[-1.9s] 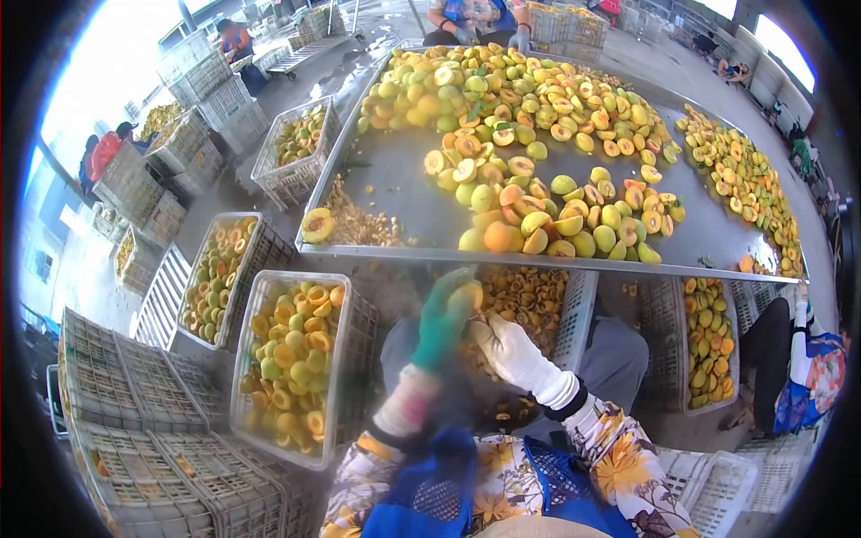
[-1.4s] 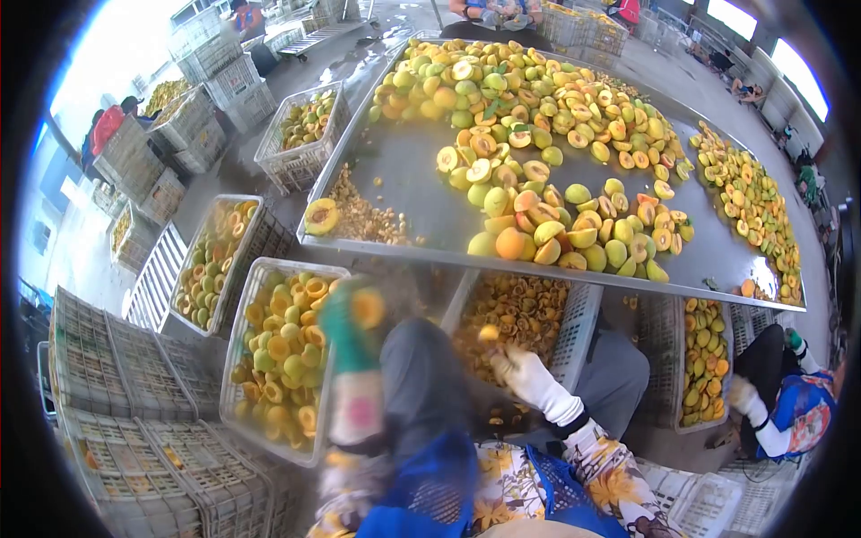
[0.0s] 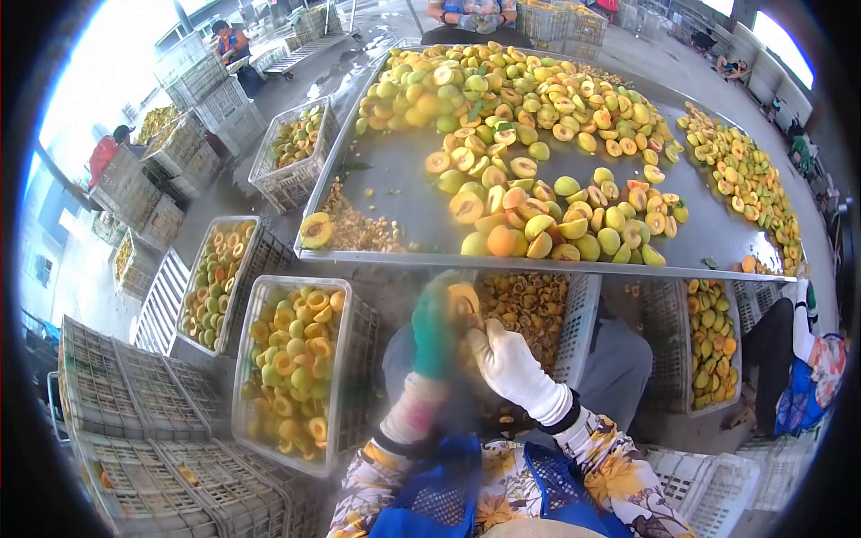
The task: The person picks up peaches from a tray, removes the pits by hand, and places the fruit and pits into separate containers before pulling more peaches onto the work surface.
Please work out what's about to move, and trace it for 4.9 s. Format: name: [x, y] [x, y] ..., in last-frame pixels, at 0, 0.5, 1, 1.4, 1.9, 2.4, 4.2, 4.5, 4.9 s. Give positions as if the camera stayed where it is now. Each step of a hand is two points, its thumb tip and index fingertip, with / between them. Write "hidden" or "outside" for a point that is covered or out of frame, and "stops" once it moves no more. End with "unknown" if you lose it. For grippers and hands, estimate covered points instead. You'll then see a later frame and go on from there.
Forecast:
pitting knife with wooden handle: [478, 321] [471, 330] [470, 334] [463, 338] [509, 356] [517, 332] [493, 349] [509, 361] [517, 334]
yellow peach half: hidden hidden hidden hidden hidden [456, 184] [327, 341] hidden hidden
left hand: [441, 289]/[456, 278] [442, 292]/[449, 283] [456, 293]/[465, 293] [425, 292]/[435, 287] [367, 264]/[358, 260] [452, 192]/[455, 180] [307, 329]/[310, 323] [342, 277]/[335, 270] [467, 219]/[456, 200]
right hand: [473, 336]/[486, 340] [468, 340]/[475, 339] [461, 338]/[465, 352] [474, 332]/[462, 361] [505, 359]/[520, 362] [513, 337]/[524, 341] [485, 352]/[500, 349] [504, 362]/[518, 362] [512, 337]/[521, 340]

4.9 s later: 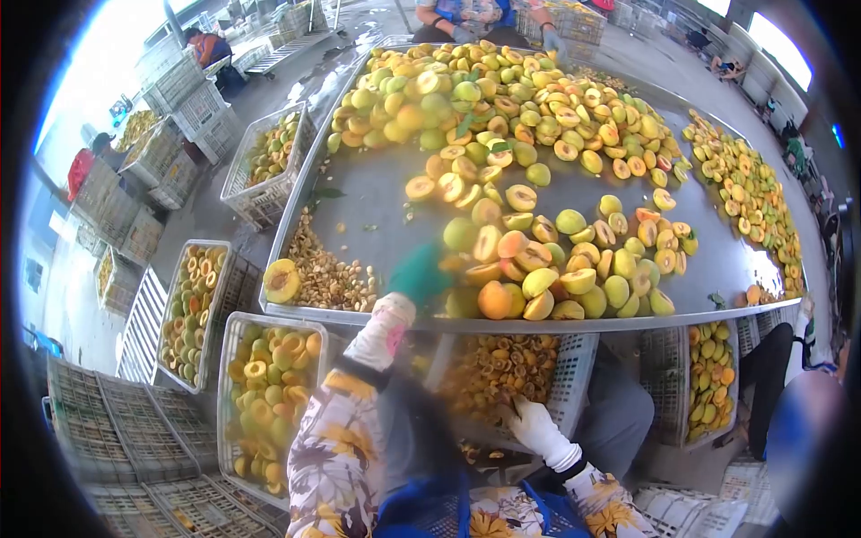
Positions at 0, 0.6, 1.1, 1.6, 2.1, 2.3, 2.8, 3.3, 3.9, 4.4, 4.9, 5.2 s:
pitting knife with wooden handle: [509, 402] [492, 395] [479, 428] [477, 423] [475, 449] [465, 447] [430, 455] [404, 473] [414, 492] [522, 426] [525, 428] [535, 419]
large yellow peach half: [451, 269] [454, 391] [461, 400] [461, 396] [476, 406] [474, 404] [443, 418] [400, 441] [424, 454] [285, 468] hidden hidden
orange-skinned peach half: [498, 300] [498, 300] [498, 300] [498, 300] [498, 300] [498, 300] [498, 300] [498, 300] [498, 300] [498, 300] [504, 287] [434, 353]
left hand: [454, 274]/[441, 248] [413, 378]/[453, 361] [431, 382]/[460, 384] [455, 395]/[455, 379] [479, 406]/[480, 397] [471, 405]/[471, 397] [435, 411]/[441, 407] [374, 431]/[392, 425] [407, 448]/[422, 444] [285, 452]/[280, 450] [505, 293]/[501, 277] [402, 326]/[434, 317]
right hand: [503, 407]/[513, 407] [490, 414]/[485, 406] [473, 443]/[492, 440] [473, 440]/[482, 432] [475, 448]/[490, 466] [463, 444]/[472, 462] [435, 453]/[439, 474] [405, 467]/[411, 487] [419, 480]/[416, 505] [511, 438]/[527, 433] [518, 434]/[527, 431] [531, 426]/[534, 423]

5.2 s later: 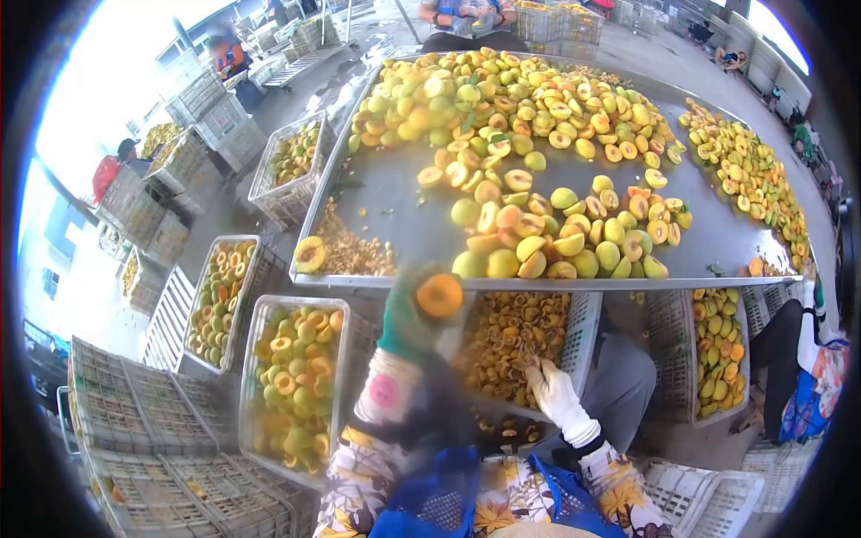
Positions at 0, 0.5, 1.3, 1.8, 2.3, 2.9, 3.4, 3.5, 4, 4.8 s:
pitting knife with wooden handle: [533, 364] [468, 375] [514, 385] [528, 376] [537, 362] [461, 398] [457, 399] [458, 398] [449, 397] [435, 410]
orange-skinned peach half: [439, 295] [453, 355] [329, 377] hidden hidden hidden hidden hidden hidden hidden
yellow-green peach half: [470, 265] [470, 265] [470, 265] [471, 256] [414, 266] [436, 371] [439, 385] [440, 385] [440, 374] [450, 365]
left hand: [411, 267]/[437, 263] [420, 338]/[448, 332] [323, 364]/[328, 360] [495, 256]/[473, 241] [392, 251]/[414, 249] [391, 370]/[421, 351] [431, 392]/[437, 373] [428, 390]/[436, 370] [416, 369]/[432, 359] [437, 366]/[445, 357]
right hand: [529, 369]/[533, 370] [463, 388]/[482, 387] [511, 392]/[521, 396] [521, 380]/[531, 381] [535, 373]/[540, 376] [459, 412]/[472, 410] [456, 413]/[466, 413] [456, 409]/[464, 413] [446, 395]/[447, 415] [439, 396]/[442, 424]

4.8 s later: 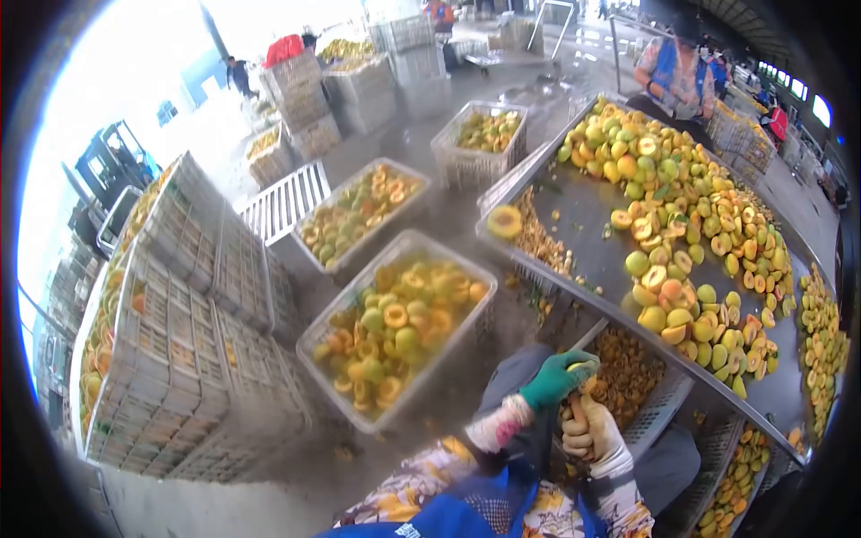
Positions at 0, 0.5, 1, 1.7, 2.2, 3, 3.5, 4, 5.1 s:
pitting knife with wooden handle: [576, 403] [584, 413] [593, 410] [525, 307] [449, 281] [425, 271] [478, 300] [473, 295] [521, 317]
yellow-green peach half: [584, 377] [472, 342] hidden hidden hidden hidden hidden hidden hidden
left hand: [591, 369]/[596, 366] [469, 331]/[466, 321] [432, 299]/[426, 280] [403, 326]/[397, 311] [355, 351]/[343, 336] [405, 308]/[393, 292] [343, 297]/[334, 289] [338, 302]/[332, 305] [345, 293]/[341, 289]
right hand: [589, 392]/[573, 418] [587, 418]/[588, 422] [588, 410]/[595, 421] [521, 315]/[525, 318] [447, 290]/[446, 281] [427, 277]/[426, 268] [469, 305]/[474, 304] [460, 297]/[466, 297] [511, 323]/[521, 318]

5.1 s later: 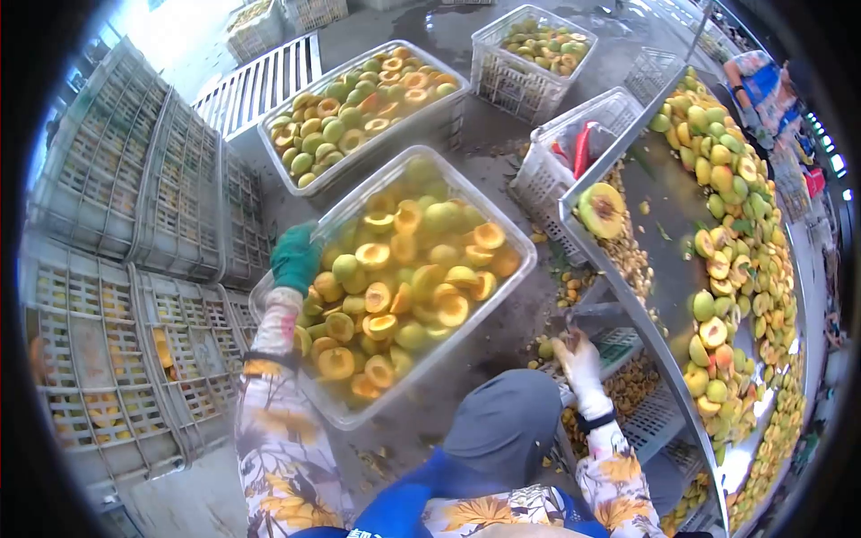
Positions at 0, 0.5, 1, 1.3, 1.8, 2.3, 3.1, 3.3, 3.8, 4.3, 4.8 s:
pitting knife with wooden handle: [569, 334] [599, 423] [628, 439] [624, 463] [626, 476] [640, 491] [667, 515] [664, 504] [664, 522] [688, 517] [672, 510]
golden peach half: hidden hidden hidden hidden hidden hidden hidden hidden [735, 375] [695, 500] [685, 492]
left hand: [323, 243]/[318, 234] [388, 302]/[377, 286] [367, 320]/[385, 314] [385, 351]/[393, 325] [349, 336]/[345, 333] [383, 390]/[378, 384] [739, 380]/[735, 364] [724, 399]/[724, 376] [742, 372]/[737, 364] [719, 478]/[715, 480] [706, 478]/[697, 476]
right hand: [556, 340]/[567, 332] [583, 430]/[583, 434] [610, 447]/[613, 447] [607, 471]/[610, 468] [610, 480]/[612, 480] [630, 498]/[631, 490] [662, 522]/[664, 512] [659, 511]/[661, 501] [660, 526]/[661, 518] [681, 525]/[684, 520] [674, 520]/[655, 511]

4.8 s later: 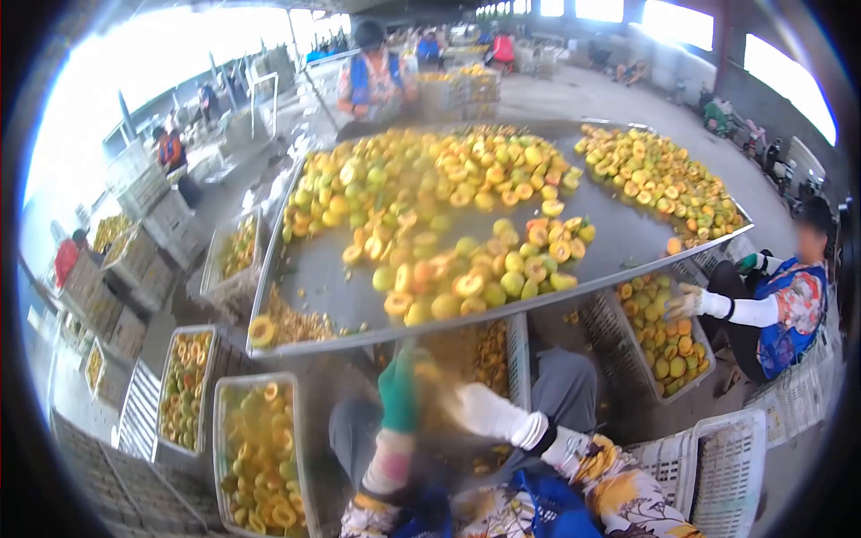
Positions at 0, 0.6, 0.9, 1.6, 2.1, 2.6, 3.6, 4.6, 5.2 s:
pitting knife with wooden handle: [444, 390] [450, 383] [443, 396] [476, 407] [467, 412] [496, 391] [503, 348] [501, 358] [434, 380]
golden peach half: [428, 373] [430, 363] [435, 376] [290, 448] hidden hidden hidden hidden hidden
orange-fleshed peach half: hidden hidden hidden hidden hidden hidden hidden [374, 298] [415, 368]
left hand: [409, 352]/[424, 355] [427, 360]/[422, 347] [422, 355]/[436, 357] [281, 444]/[278, 438] [292, 473]/[289, 471] [387, 297]/[381, 292] [361, 271]/[348, 274] [356, 282]/[375, 280] [393, 361]/[406, 347]
right hand: [438, 394]/[451, 403] [443, 385]/[449, 407] [443, 391]/[442, 413] [468, 413]/[485, 411] [461, 412]/[476, 415] [491, 397]/[494, 392] [502, 349]/[501, 361] [497, 366]/[495, 364] [433, 387]/[439, 394]

